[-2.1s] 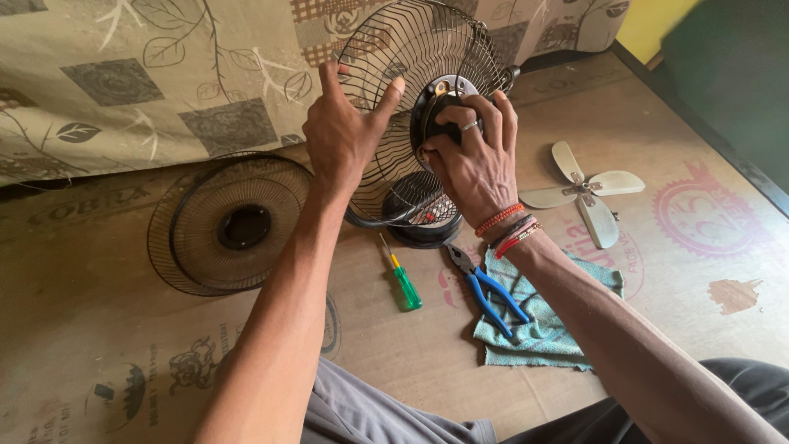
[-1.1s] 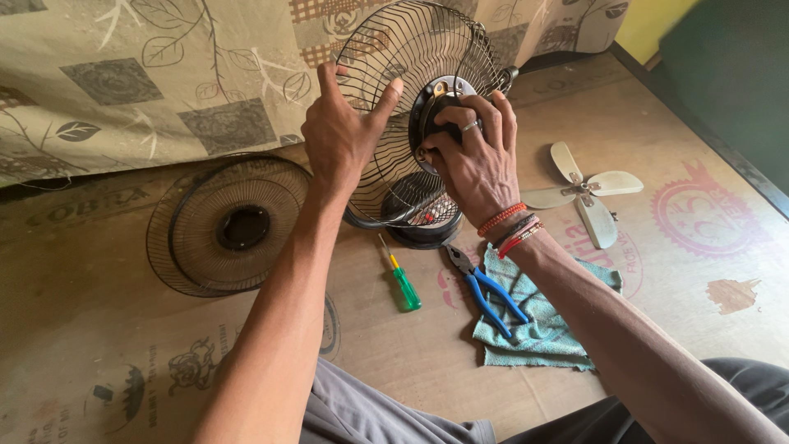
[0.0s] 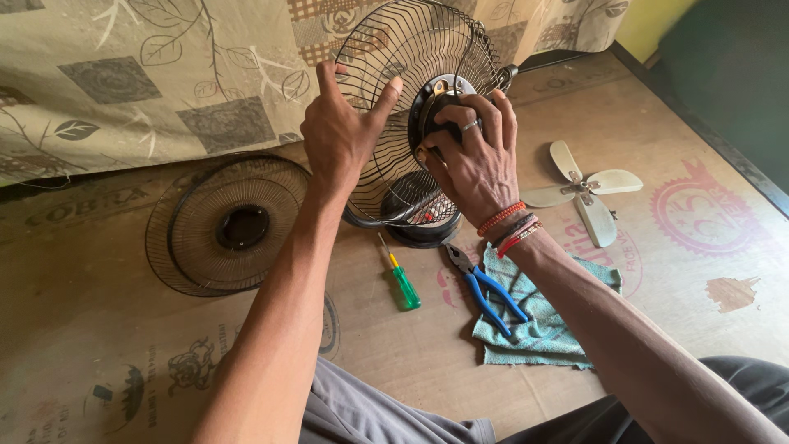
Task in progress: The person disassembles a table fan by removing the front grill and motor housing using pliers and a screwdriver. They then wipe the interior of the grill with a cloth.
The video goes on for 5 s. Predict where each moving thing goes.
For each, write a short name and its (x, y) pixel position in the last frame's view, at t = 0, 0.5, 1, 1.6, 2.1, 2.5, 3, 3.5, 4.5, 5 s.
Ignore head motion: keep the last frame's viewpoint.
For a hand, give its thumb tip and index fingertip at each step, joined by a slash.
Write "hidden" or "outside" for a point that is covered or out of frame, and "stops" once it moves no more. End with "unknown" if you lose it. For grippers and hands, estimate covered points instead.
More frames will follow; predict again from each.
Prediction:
left hand: (398, 84)/(343, 70) (397, 84)/(341, 72) (390, 82)/(352, 91) (327, 82)/(372, 110) (321, 84)/(381, 113) (319, 85)/(387, 125) (320, 85)/(382, 129) (319, 83)/(386, 130) (321, 82)/(388, 127) (318, 86)/(380, 125)
right hand: (424, 156)/(431, 142) (425, 159)/(431, 145) (428, 155)/(431, 144) (426, 158)/(426, 145) (427, 159)/(426, 146) (438, 157)/(425, 148) (445, 162)/(426, 150) (441, 162)/(427, 149) (446, 160)/(427, 149) (447, 159)/(428, 150)

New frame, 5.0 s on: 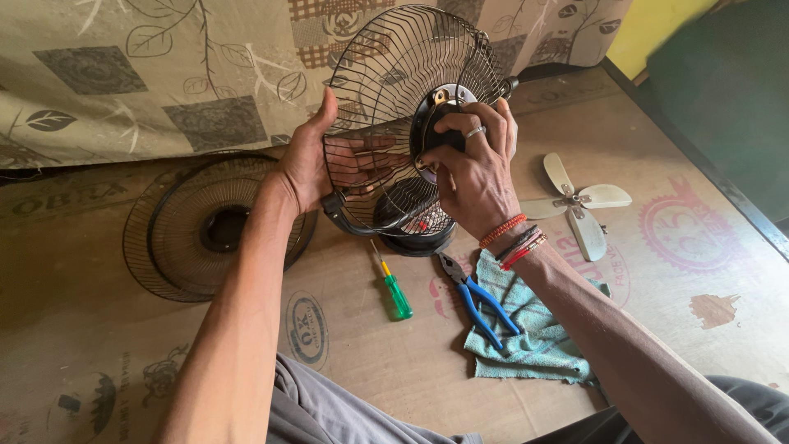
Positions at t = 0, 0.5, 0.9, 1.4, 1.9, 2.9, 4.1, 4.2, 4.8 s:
right hand: (447, 172)/(429, 162) (444, 171)/(429, 161) (447, 172)/(428, 162) (426, 169)/(429, 160) (427, 173)/(429, 160) stops

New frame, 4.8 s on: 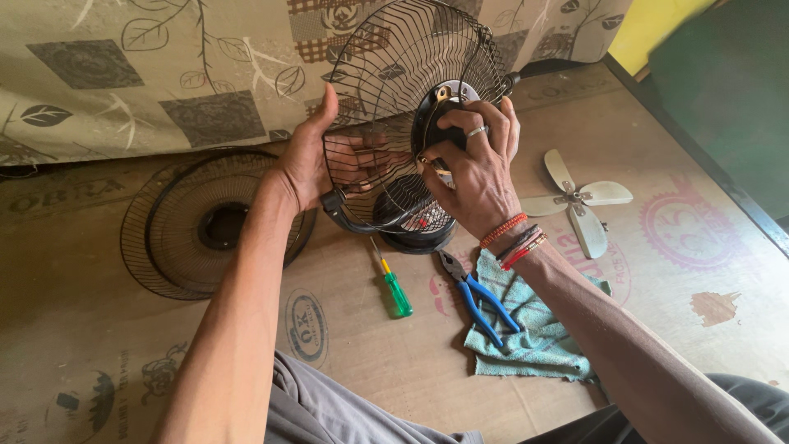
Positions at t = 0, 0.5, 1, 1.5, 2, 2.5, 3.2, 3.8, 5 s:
black table fan with rear grill and motor: (423, 128) (424, 128) (422, 128) (414, 124) (405, 124) (401, 127) (404, 130) (420, 142) (426, 146)
left hand: (321, 85)/(387, 142) (322, 87)/(385, 146) (319, 86)/(383, 145) (309, 84)/(385, 133) (296, 100)/(376, 126) (294, 103)/(363, 124) (288, 111)/(352, 129) (317, 123)/(327, 148) (359, 100)/(363, 121)
right hand: (427, 173)/(430, 159) (427, 171)/(430, 158) (424, 168)/(426, 157) (420, 159)/(419, 145) (417, 140)/(413, 132) (413, 138)/(407, 127) (412, 139)/(406, 129) (411, 136)/(406, 131) (394, 100)/(391, 94)

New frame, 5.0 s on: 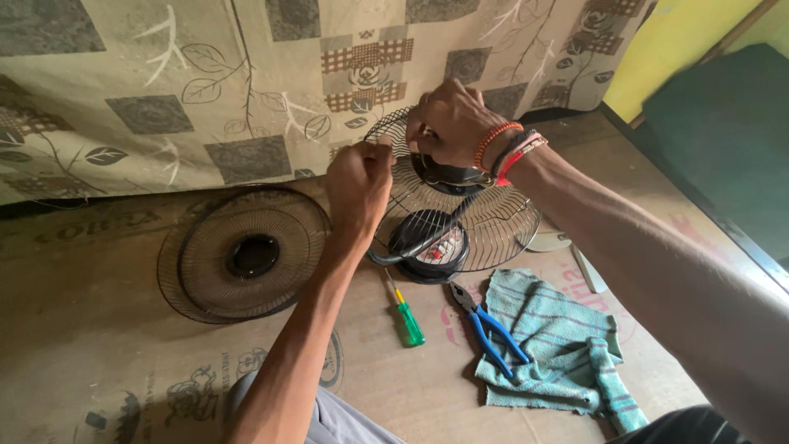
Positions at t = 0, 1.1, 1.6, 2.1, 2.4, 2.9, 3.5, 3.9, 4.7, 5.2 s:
black table fan with rear grill and motor: (446, 185) (495, 177) stops
left hand: (387, 146)/(390, 163) (608, 228)/(584, 240) (609, 270)/(599, 260) (593, 234)/(584, 237) (587, 224)/(585, 226) (574, 232)/(570, 221) (577, 234)/(584, 211) stops
right hand: (416, 145)/(413, 140) (592, 241)/(578, 230) (606, 238)/(589, 234) (601, 243)/(586, 234) (598, 238)/(584, 230) (590, 239)/(576, 232) (580, 242)/(568, 236) (578, 243)/(571, 235) (581, 243)/(575, 234) (608, 232)/(577, 239)

